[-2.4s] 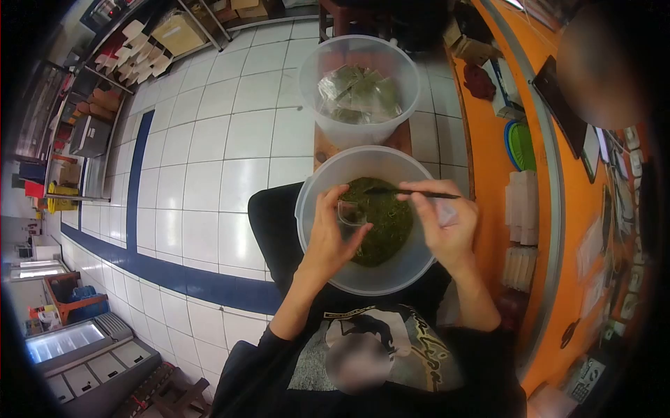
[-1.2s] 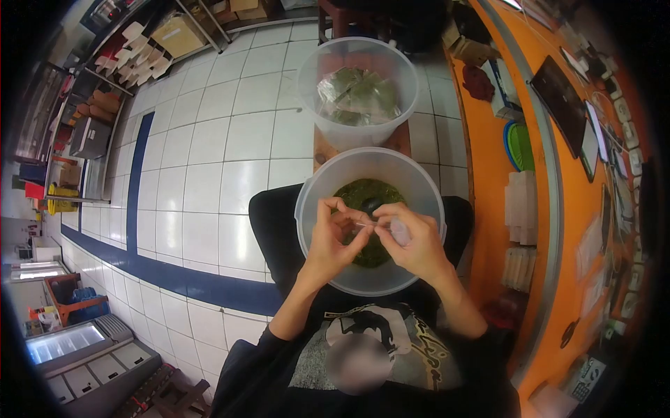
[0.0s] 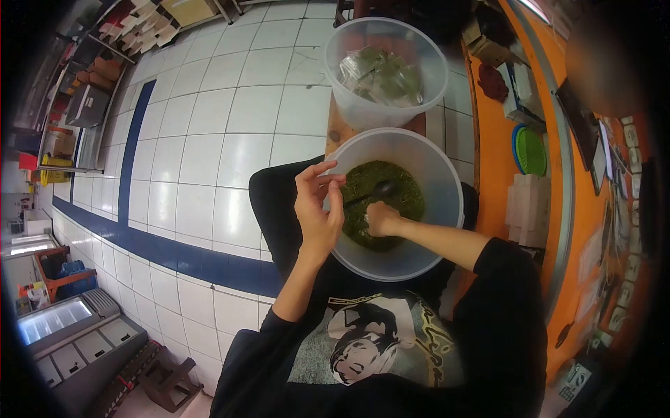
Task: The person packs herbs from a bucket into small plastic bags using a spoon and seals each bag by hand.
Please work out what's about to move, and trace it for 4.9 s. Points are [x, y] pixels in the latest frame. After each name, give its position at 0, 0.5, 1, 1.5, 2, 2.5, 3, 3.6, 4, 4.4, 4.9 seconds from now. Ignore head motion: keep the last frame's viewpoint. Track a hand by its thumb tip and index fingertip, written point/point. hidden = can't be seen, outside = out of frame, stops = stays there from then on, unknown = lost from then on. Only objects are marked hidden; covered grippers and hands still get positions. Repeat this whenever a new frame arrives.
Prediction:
black spoon: [371, 194] [371, 194] [371, 194] [371, 194] [371, 194] [371, 194] [371, 194] [371, 194] [371, 194] [371, 194] [357, 195]
translucent bucket of green herbs: [388, 205] [388, 205] [390, 205] [373, 209] [382, 202] [376, 204] stops
stack of empty small plastic bags: hidden hidden [442, 173] [428, 157] [454, 193] [396, 214] [397, 230] [404, 220] [388, 220] [364, 168] [374, 162]
small clear zip bag: [367, 220] [419, 194] [423, 179] [407, 150] hidden hidden hidden hidden hidden hidden hidden
small clear zip bag: hidden hidden hidden hidden hidden [369, 221] [356, 211] [374, 213] [366, 214] [299, 199] [253, 213]
left hand: [334, 181]/[325, 166] [337, 181]/[328, 165] [320, 197]/[325, 170] [307, 209]/[309, 192] [339, 189]/[330, 169] [364, 225]/[361, 215] [376, 224]/[363, 218] [376, 222]/[369, 217] [371, 226]/[366, 189] [318, 203]/[304, 168] [259, 208]/[255, 197]
right hand: [373, 235]/[376, 226] [438, 196]/[436, 194] [447, 182]/[449, 178] [418, 160]/[423, 164] [448, 193]/[451, 156] [375, 233]/[382, 203] [367, 233]/[377, 220] [389, 213]/[394, 205] [379, 223]/[373, 215] [348, 173]/[351, 170] [339, 208]/[339, 205]

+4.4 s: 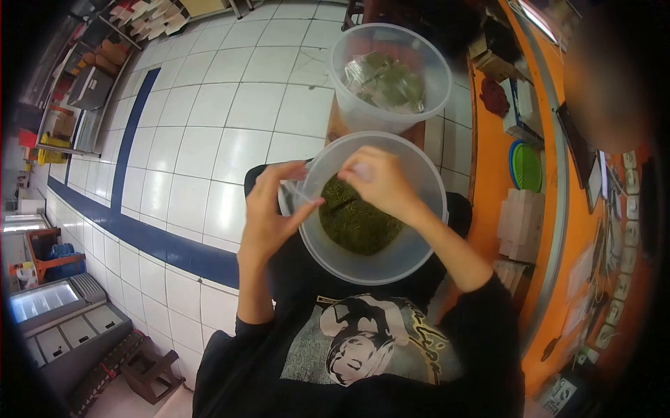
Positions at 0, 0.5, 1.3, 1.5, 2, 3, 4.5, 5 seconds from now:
black spoon: [349, 203] [352, 198] [371, 179] [407, 175] [434, 174] [387, 182] stops
stack of empty small plastic bags: [362, 170] [372, 166] [385, 160] [438, 165] [474, 174] [413, 233] [388, 221] [453, 219]
small clear zip bag: [296, 196] [249, 207] [256, 207] [285, 204] [364, 217] [379, 214] hidden hidden
left hand: [314, 202]/[303, 166] [255, 202]/[252, 192] [262, 213]/[250, 204] [296, 213]/[285, 203] [376, 229]/[367, 191] [378, 225]/[367, 191] [375, 223]/[373, 204] [364, 215]/[355, 211]
right hand: [346, 174]/[350, 171] [333, 209]/[334, 207] [371, 172]/[372, 171] [419, 159]/[418, 162] [452, 163]/[450, 163] [397, 227]/[396, 216] [377, 227]/[385, 190] [431, 204]/[434, 200]

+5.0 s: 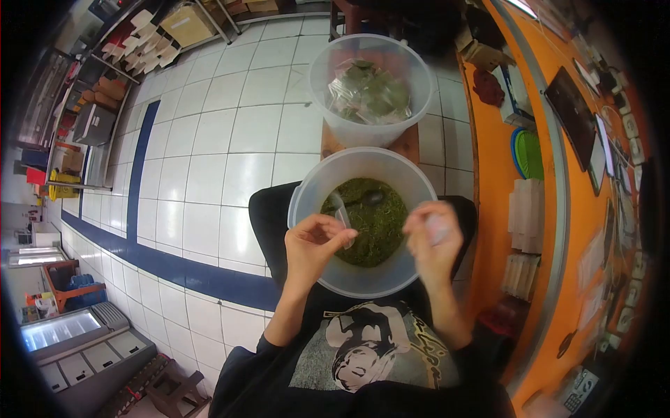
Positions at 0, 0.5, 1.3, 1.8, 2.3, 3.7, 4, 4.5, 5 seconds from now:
black spoon: [361, 201] [361, 201] [361, 201] [361, 201] hidden [344, 195] [385, 182] [421, 179] [411, 209]
stack of empty small plastic bags: [438, 228] [392, 239] [379, 218] [404, 225] [383, 231] [349, 192] [413, 178] [461, 178] [442, 225]
small clear zip bag: [338, 212] [345, 220] [356, 210] [355, 223] [355, 227] [253, 227] [274, 224] [340, 232] [342, 218]
left hand: [351, 232]/[341, 229] [365, 242]/[360, 236] [358, 238]/[363, 197] [341, 217]/[332, 193] [359, 237]/[352, 196] [256, 234]/[249, 233] [278, 229]/[265, 229] [355, 241]/[342, 214] [360, 229]/[337, 192]
right hand: [413, 216]/[417, 211] [369, 239]/[372, 235] [363, 224]/[363, 218] [380, 233]/[370, 228] [362, 239]/[360, 214] [341, 196]/[345, 195] [392, 170]/[392, 173] [437, 163]/[433, 164] [417, 215]/[417, 189]

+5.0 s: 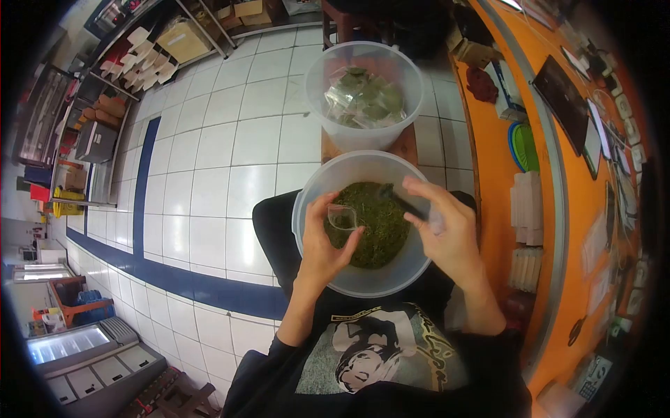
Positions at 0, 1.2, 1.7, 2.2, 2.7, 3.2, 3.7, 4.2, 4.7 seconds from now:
black spoon: [403, 204] hidden [373, 220] [373, 220] [373, 220] [373, 220] [352, 222] [339, 223] [330, 224]
stack of empty small plastic bags: [437, 218] [399, 228] [443, 157] [376, 239] [449, 221] [399, 235] [389, 229] [383, 235] hidden
small clear zip bag: [341, 220] [364, 224] [381, 106] hidden hidden hidden hidden hidden hidden
small clear zip bag: hidden hidden hidden hidden [358, 216] [351, 217] [358, 222] [367, 235] [276, 213]
left hand: [359, 230]/[335, 195] [369, 227]/[343, 210] [319, 208]/[293, 188] [356, 237]/[356, 228] [344, 225]/[340, 222] [367, 238]/[363, 231] [356, 230]/[351, 221] [372, 246]/[375, 211] [281, 215]/[273, 197]
right hand: [412, 211]/[409, 185] [380, 226]/[381, 213] [417, 143]/[424, 128] [360, 243]/[368, 206] [443, 203]/[446, 198] [373, 238]/[374, 237] [380, 228]/[382, 221] [373, 241]/[370, 229] [334, 225]/[331, 221]

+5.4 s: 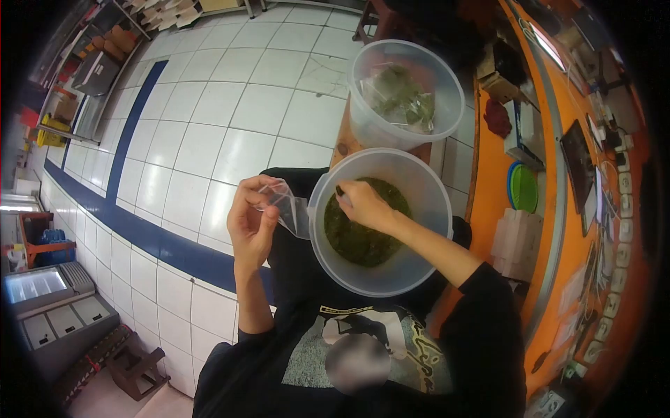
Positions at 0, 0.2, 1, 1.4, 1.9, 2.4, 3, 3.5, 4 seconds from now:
black spoon: [343, 201] [337, 212] [432, 195] [445, 203] [425, 207] [405, 211] stops
stack of empty small plastic bags: hidden hidden [449, 206] [468, 210] [426, 240] [430, 241] [420, 240] [452, 208] [406, 240]
small clear zip bag: [287, 208] [291, 210] [338, 223] [383, 222] [387, 219] [394, 224] [389, 229] [418, 96] hidden
left hand: [278, 207]/[271, 207] [284, 208]/[274, 209] [351, 230]/[331, 220] [394, 240]/[388, 199] [396, 231]/[392, 195] [384, 230]/[374, 203] [386, 231]/[370, 206] [364, 209]/[339, 171] [388, 236]/[387, 231]
right hand: [341, 197]/[338, 190] [329, 212]/[331, 206] [439, 182]/[438, 184] [449, 196]/[448, 193] [404, 239]/[415, 199] [411, 237]/[408, 227] [407, 232]/[409, 222] [441, 191]/[448, 167] [385, 244]/[401, 213]

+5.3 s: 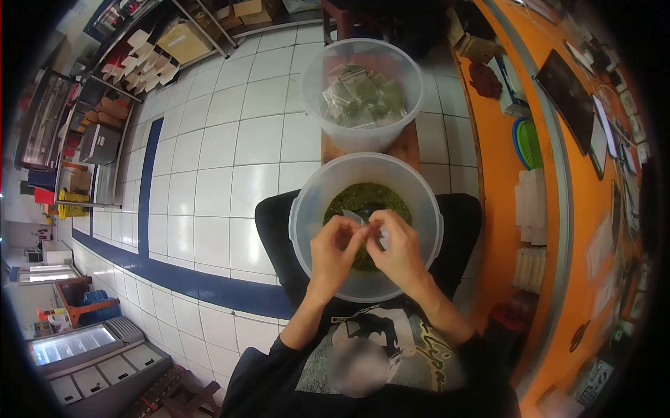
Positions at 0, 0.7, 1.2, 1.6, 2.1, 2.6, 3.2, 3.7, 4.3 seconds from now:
black spoon: [363, 211] [350, 205] [345, 203] [341, 197] [357, 186] [396, 174] [384, 195] [374, 213] [374, 213]
stack of empty small plastic bags: [383, 239] [375, 208] [376, 204] [378, 200] [379, 196] [426, 185] [420, 220] [404, 233] [409, 237]
small clear zip bag: [355, 222] [332, 229] [276, 240] [269, 230] [267, 242] [327, 237] [342, 219] [364, 222] [374, 231]
left hand: [365, 231]/[358, 227] [341, 236]/[333, 206] [258, 227]/[266, 217] [270, 231]/[262, 215] [265, 242]/[253, 232] [342, 242]/[325, 218] [362, 227]/[327, 198] [358, 231]/[327, 201] [366, 231]/[338, 208]
right hand: [373, 232]/[375, 223] [348, 213]/[350, 207] [352, 212]/[349, 208] [335, 200]/[338, 196] [356, 181]/[357, 183] [408, 156]/[407, 161] [399, 222]/[398, 185] [384, 229]/[382, 223] [388, 233]/[387, 215]

